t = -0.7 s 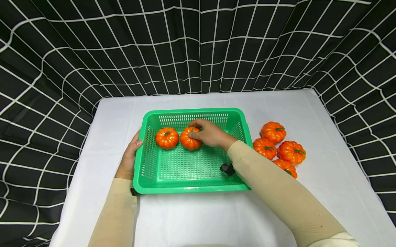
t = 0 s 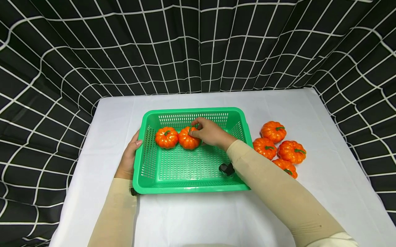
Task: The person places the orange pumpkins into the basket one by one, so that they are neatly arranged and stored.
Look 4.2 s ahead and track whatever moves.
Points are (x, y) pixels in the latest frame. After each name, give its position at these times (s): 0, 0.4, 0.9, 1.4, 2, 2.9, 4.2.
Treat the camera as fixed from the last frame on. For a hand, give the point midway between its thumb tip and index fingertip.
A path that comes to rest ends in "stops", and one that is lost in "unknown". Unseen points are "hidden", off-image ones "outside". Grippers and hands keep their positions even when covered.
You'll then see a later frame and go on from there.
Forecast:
right hand: (194, 129) (193, 124) (196, 113) (203, 105) (214, 101) (238, 98) (284, 99)

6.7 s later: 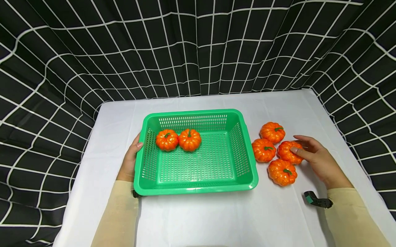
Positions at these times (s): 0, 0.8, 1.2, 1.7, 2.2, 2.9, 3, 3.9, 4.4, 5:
small orange pumpkin: (290, 152) (294, 151) (297, 149) (297, 147) (297, 145) (295, 143) (294, 143) (278, 138) (264, 136) (249, 137)
right hand: (296, 143) (298, 143) (302, 141) (303, 139) (303, 138) (301, 135) (299, 135) (284, 129) (269, 128) (252, 128)

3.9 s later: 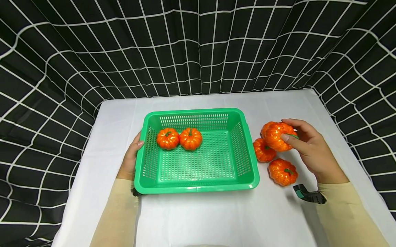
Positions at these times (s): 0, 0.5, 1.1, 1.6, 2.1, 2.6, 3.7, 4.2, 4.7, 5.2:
small orange pumpkin: (280, 137) (266, 136) (251, 136) (241, 135) (232, 134) (227, 133) (214, 136) (213, 138) stops
right hand: (286, 129) (271, 127) (254, 127) (243, 127) (234, 125) (228, 125) (213, 128) (212, 131) stops

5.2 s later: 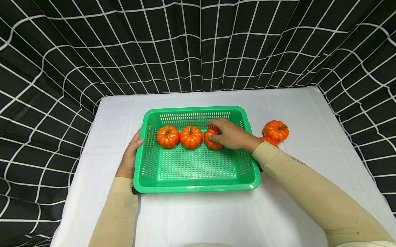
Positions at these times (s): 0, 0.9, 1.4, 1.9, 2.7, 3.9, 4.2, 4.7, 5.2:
right hand: (211, 132) (211, 122) (217, 114) (221, 112) (225, 113) (259, 101) (267, 100) (279, 99) (285, 104)

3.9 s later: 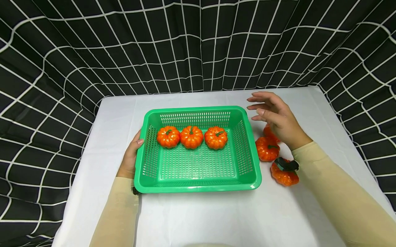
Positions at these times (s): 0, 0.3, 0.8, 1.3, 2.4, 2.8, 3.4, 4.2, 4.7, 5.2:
small orange pumpkin: (272, 133) (272, 133) (272, 133) (272, 133) (272, 133) (276, 131) (276, 132) (282, 131) (284, 127) (283, 125)
right hand: (259, 101) (267, 100) (279, 99) (285, 104) (282, 122) (281, 123) (281, 124) (287, 122) (289, 118) (289, 115)

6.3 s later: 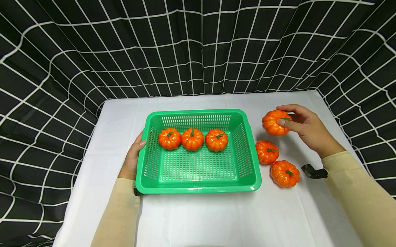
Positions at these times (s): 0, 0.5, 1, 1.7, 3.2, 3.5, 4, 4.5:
small orange pumpkin: (277, 123) (269, 125) (261, 128) (247, 132) (219, 133) (211, 135) (201, 138) (186, 144)
right hand: (282, 115) (273, 117) (266, 119) (250, 125) (222, 126) (214, 128) (202, 131) (187, 137)

